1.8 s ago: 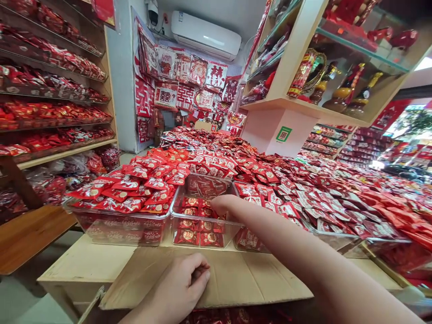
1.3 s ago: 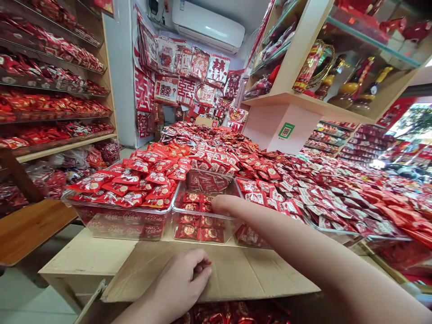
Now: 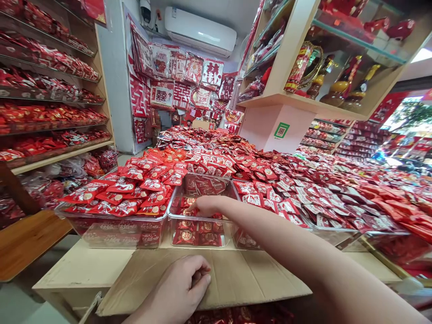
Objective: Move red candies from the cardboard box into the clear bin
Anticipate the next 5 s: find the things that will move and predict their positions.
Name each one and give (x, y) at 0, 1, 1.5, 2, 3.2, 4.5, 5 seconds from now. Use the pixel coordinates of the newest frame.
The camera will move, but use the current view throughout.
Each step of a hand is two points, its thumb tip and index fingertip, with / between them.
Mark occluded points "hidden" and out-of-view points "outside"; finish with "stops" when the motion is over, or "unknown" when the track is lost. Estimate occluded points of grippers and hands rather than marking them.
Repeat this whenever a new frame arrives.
red candy packet with gold emblem: hidden hidden hidden outside (238, 297) (214, 210) (212, 197)
left hand: (206, 275)/(210, 278) (206, 278)/(211, 280) (209, 275)/(211, 280) (214, 268)/(220, 269) (230, 316)/(227, 257) (195, 255)/(201, 245) (203, 256)/(204, 259)
right hand: (199, 217)/(187, 214) (189, 205)/(186, 200) unknown

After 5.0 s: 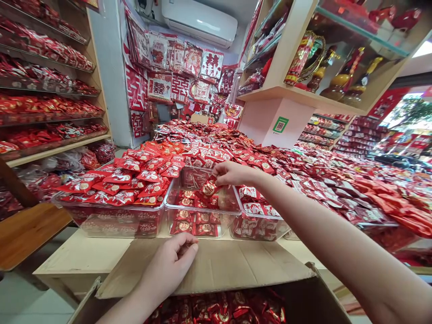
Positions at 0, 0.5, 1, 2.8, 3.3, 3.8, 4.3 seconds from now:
red candy packet with gold emblem: (209, 188) (214, 225) (188, 192) hidden hidden hidden hidden
red candy packet with gold emblem: hidden hidden hidden hidden hidden (220, 306) (223, 275)
left hand: (198, 244)/(200, 246) (215, 272)/(209, 290) (208, 277)/(211, 283) (206, 273)/(211, 275) (210, 268)/(210, 274) (214, 260)/(222, 265) (223, 264)/(226, 276)
right hand: (219, 185)/(218, 182) (224, 224)/(222, 217) (195, 194)/(195, 191) (192, 199)/(195, 198) unknown

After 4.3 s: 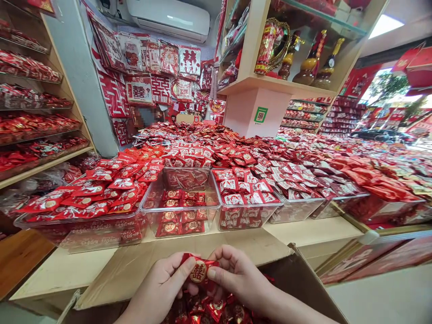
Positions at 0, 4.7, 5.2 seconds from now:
red candy packet with gold emblem: (199, 270) (197, 275) (176, 195)
right hand: (207, 271)/(210, 268) (208, 297)/(201, 269) (180, 192)/(177, 187)

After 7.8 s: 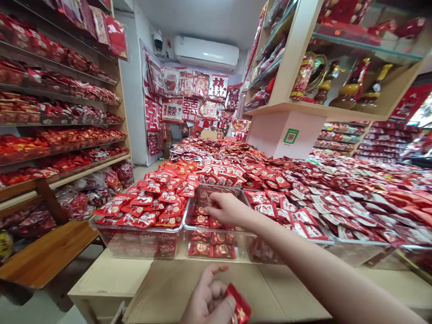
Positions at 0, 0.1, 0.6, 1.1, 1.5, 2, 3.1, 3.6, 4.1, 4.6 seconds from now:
red candy packet with gold emblem: hidden (234, 297) (236, 314) (250, 295) (214, 202) (196, 217) hidden hidden hidden hidden
right hand: (209, 215)/(212, 216) (218, 234)/(224, 238) (257, 304)/(249, 307) (250, 314)/(245, 287) (221, 216)/(220, 211) (197, 248)/(200, 243) unknown

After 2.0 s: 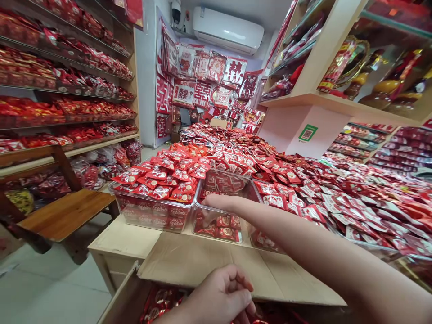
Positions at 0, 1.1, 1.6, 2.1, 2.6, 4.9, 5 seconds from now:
red candy packet with gold emblem: hidden hidden hidden outside (281, 303) (254, 258) (270, 214)

